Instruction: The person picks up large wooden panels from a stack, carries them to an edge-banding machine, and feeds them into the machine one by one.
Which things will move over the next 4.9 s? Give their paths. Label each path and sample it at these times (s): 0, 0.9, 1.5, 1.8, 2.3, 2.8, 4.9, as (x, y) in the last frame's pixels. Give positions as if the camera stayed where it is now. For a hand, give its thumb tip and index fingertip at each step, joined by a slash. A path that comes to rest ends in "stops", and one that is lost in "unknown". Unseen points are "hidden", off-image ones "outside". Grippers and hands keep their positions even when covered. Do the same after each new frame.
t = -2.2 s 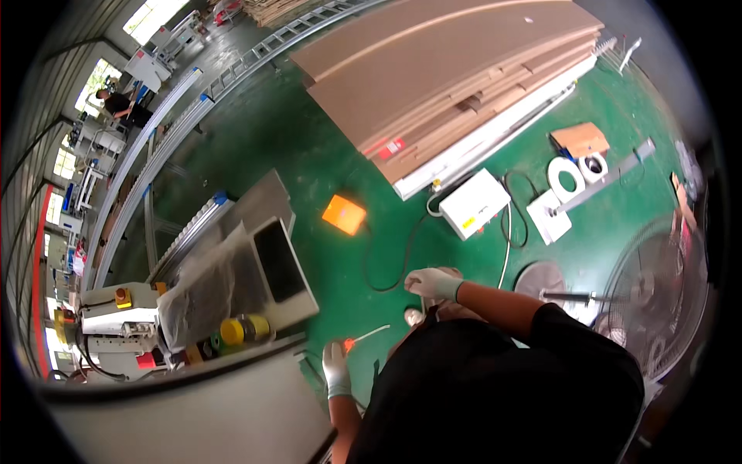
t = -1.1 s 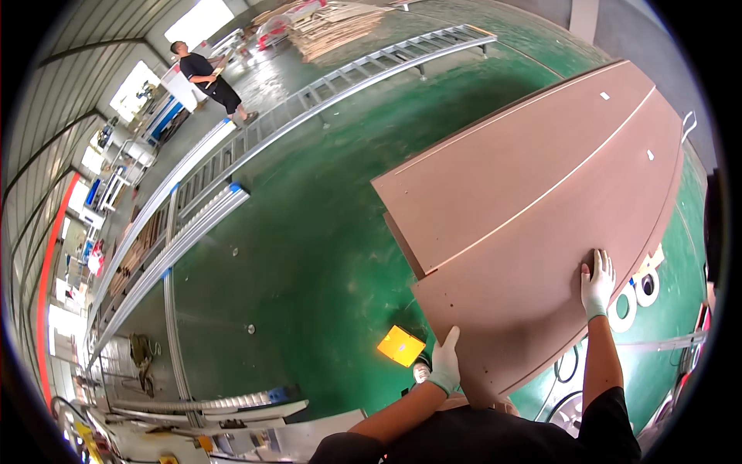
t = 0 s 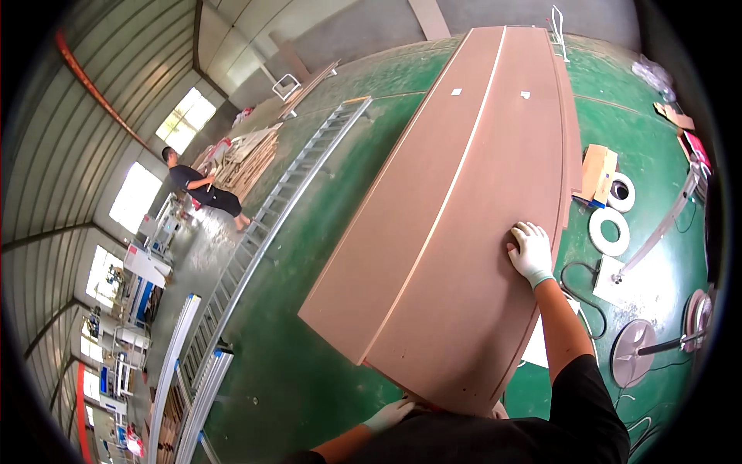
long brown wooden panel: (501, 180) (509, 220) stops
left hand: (416, 406)/(418, 403) (329, 378)/(329, 382) (329, 306)/(327, 292) (329, 299)/(329, 288) (320, 283)/(326, 280) (338, 415)/(349, 411) (307, 316)/(314, 324)
right hand: (513, 246)/(517, 230) (524, 268)/(527, 255) (452, 374)/(471, 359) (455, 372)/(472, 361) (367, 386)/(382, 382) outside outside

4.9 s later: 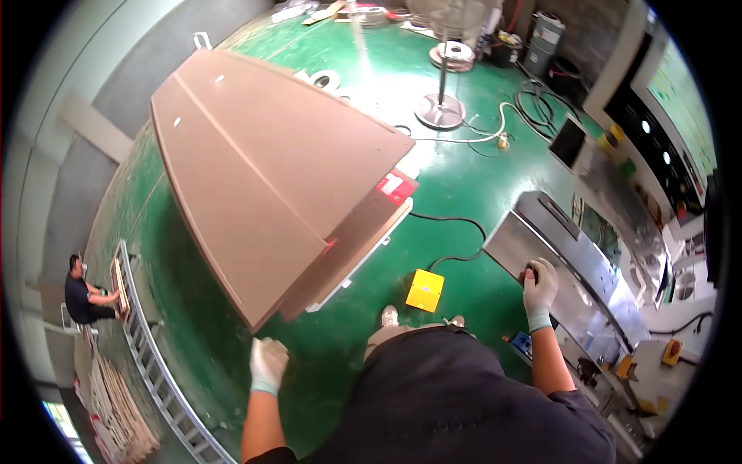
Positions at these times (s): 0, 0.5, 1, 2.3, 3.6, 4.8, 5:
long brown wooden panel: (218, 186) (222, 182) (230, 185) (337, 235) (416, 225) (459, 245) (478, 257)
left hand: (267, 341)/(280, 342) (257, 306)/(266, 318) (294, 334)/(307, 340) (313, 278)/(341, 271) (364, 229)/(386, 235) (397, 279)/(393, 256) (462, 307)/(451, 286)
right hand: (529, 274)/(533, 267) (337, 248)/(333, 232) (385, 276)/(382, 270) (582, 399)/(569, 402) (539, 389)/(553, 401) (570, 406)/(563, 403) (577, 413)/(578, 407)

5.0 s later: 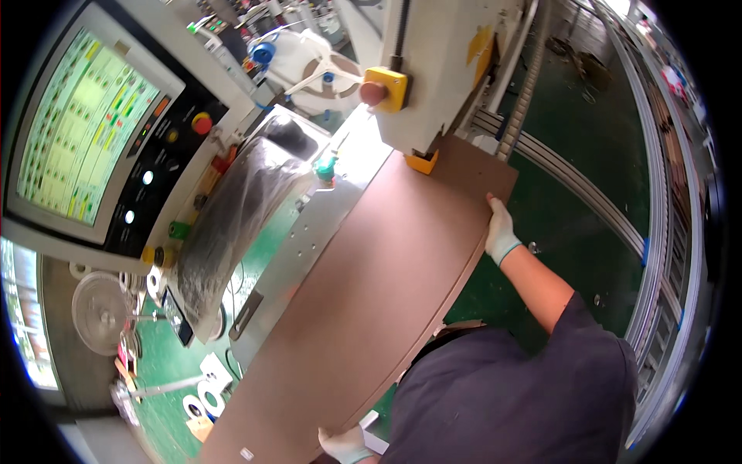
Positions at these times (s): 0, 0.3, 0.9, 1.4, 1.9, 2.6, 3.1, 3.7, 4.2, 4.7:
long brown wooden panel: (311, 360) (311, 370) (501, 282) (558, 287) (570, 297) (424, 301) (307, 359) (330, 323) (434, 214) (309, 246)
left hand: (337, 419)/(327, 412) (372, 421)/(366, 412) (363, 410)/(332, 377) (371, 396)/(338, 368) (391, 378)/(353, 351) (391, 379)/(358, 359) (377, 408)/(335, 391) (351, 427)/(310, 416) (378, 398)/(339, 381) (325, 345)/(298, 331)
right hand: (492, 197)/(485, 193) (508, 171)/(497, 169) (484, 203)/(480, 204) (462, 214)/(471, 213) (481, 179)/(488, 178) (486, 186)/(485, 183) (491, 200)/(484, 200) (467, 238)/(469, 236) (500, 185)/(494, 185) (488, 219)/(481, 220)

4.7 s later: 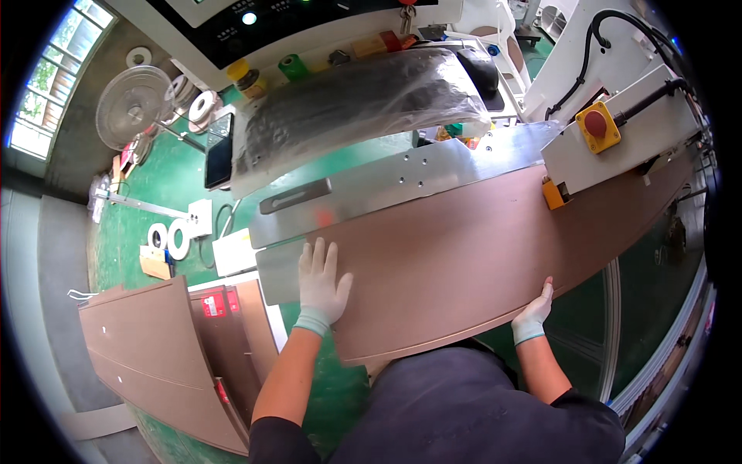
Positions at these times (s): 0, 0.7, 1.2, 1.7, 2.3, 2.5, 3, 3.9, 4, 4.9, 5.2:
long brown wooden panel: (586, 232) (625, 215) (650, 215) (700, 291) stops
long brown wooden panel: (137, 331) (137, 331) (137, 331) (137, 331) (137, 331) (137, 331) (133, 346) (203, 343) (219, 344) (255, 332) (202, 334)
left hand: (348, 277)/(332, 246) (406, 242)/(396, 212) (410, 242)/(399, 213) (381, 326)/(375, 303) (240, 401)/(222, 407) (244, 404)/(225, 409) (218, 401)/(216, 400) (215, 378)/(225, 364) (240, 379)/(249, 364) (224, 366)/(235, 351) (226, 359)/(244, 348)
right hand: (551, 277)/(542, 272) (515, 288)/(510, 285) (571, 264)/(572, 262) (417, 289)/(424, 280) (301, 327)/(306, 324) (221, 336)/(229, 329) (208, 313)/(210, 310) (423, 312)/(423, 305) (464, 303)/(460, 302) (532, 307)/(553, 299) (545, 289)/(554, 287)

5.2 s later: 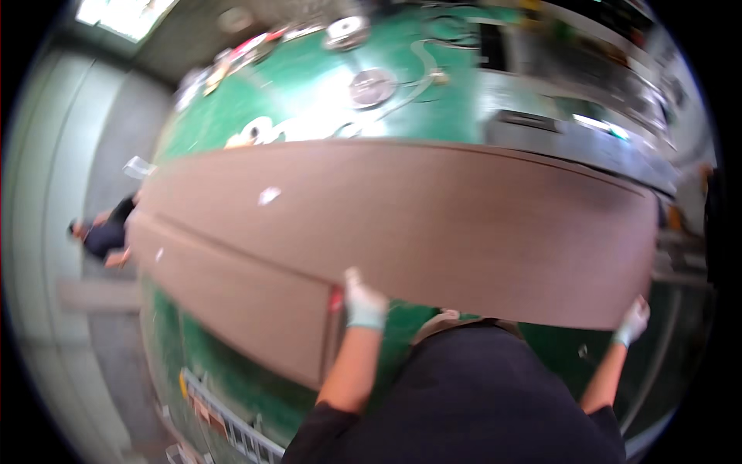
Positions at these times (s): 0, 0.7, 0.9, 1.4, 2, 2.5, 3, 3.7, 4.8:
long brown wooden panel: (383, 215) (357, 232) (337, 232) (395, 227) (450, 225) (481, 225) (488, 236) (394, 222) (474, 232)
left hand: (351, 266)/(371, 260) (352, 278)/(370, 268) (357, 277)/(371, 268) (350, 280)/(369, 267) (345, 274)/(359, 263) (359, 279)/(354, 264) (379, 309)/(357, 269) (359, 275)/(373, 265) (341, 285)/(327, 256)
right hand: (642, 296)/(644, 301) (652, 288)/(655, 296) (653, 289)/(656, 301) (646, 294)/(651, 302) (641, 298)/(649, 306) (639, 296)/(649, 304) (643, 296)/(653, 302) (654, 284)/(654, 289) (660, 293)/(656, 296)

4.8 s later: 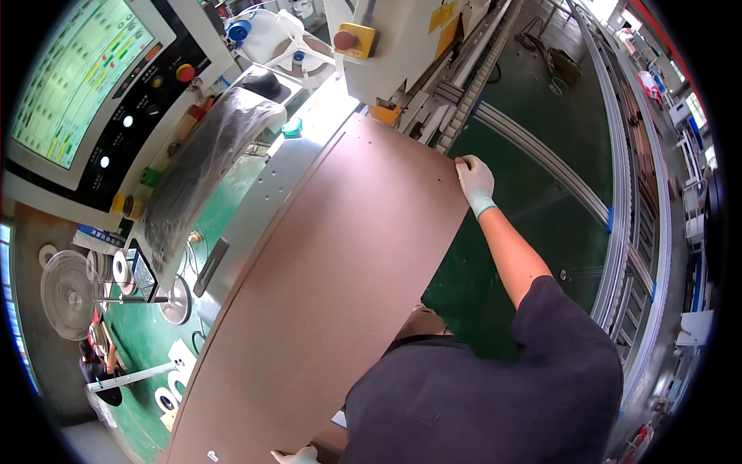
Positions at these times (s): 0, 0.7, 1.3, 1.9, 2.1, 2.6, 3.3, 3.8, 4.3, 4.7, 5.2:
long brown wooden panel: (284, 354) (297, 314) (296, 331) (296, 335) (295, 332) (300, 320) (341, 259) (380, 200) (401, 167) (407, 152) (414, 151)
left hand: (300, 441)/(271, 439) (291, 428)/(296, 417) (292, 432)/(290, 415) (294, 430)/(292, 411) (298, 429)/(298, 410) (307, 419)/(308, 402) (282, 444)/(281, 430) (327, 417)/(348, 425) (350, 403)/(300, 380) (379, 353)/(344, 324) (263, 321)/(233, 309)
right hand: (458, 158)/(460, 162) (472, 131)/(470, 130) (470, 160)/(452, 164) (457, 184)/(436, 193) (468, 166)/(449, 171) (437, 207)/(417, 214) (434, 223)/(411, 231) (459, 179)/(441, 187) (428, 229)/(420, 236) (464, 170)/(442, 176) (443, 213)/(419, 222)

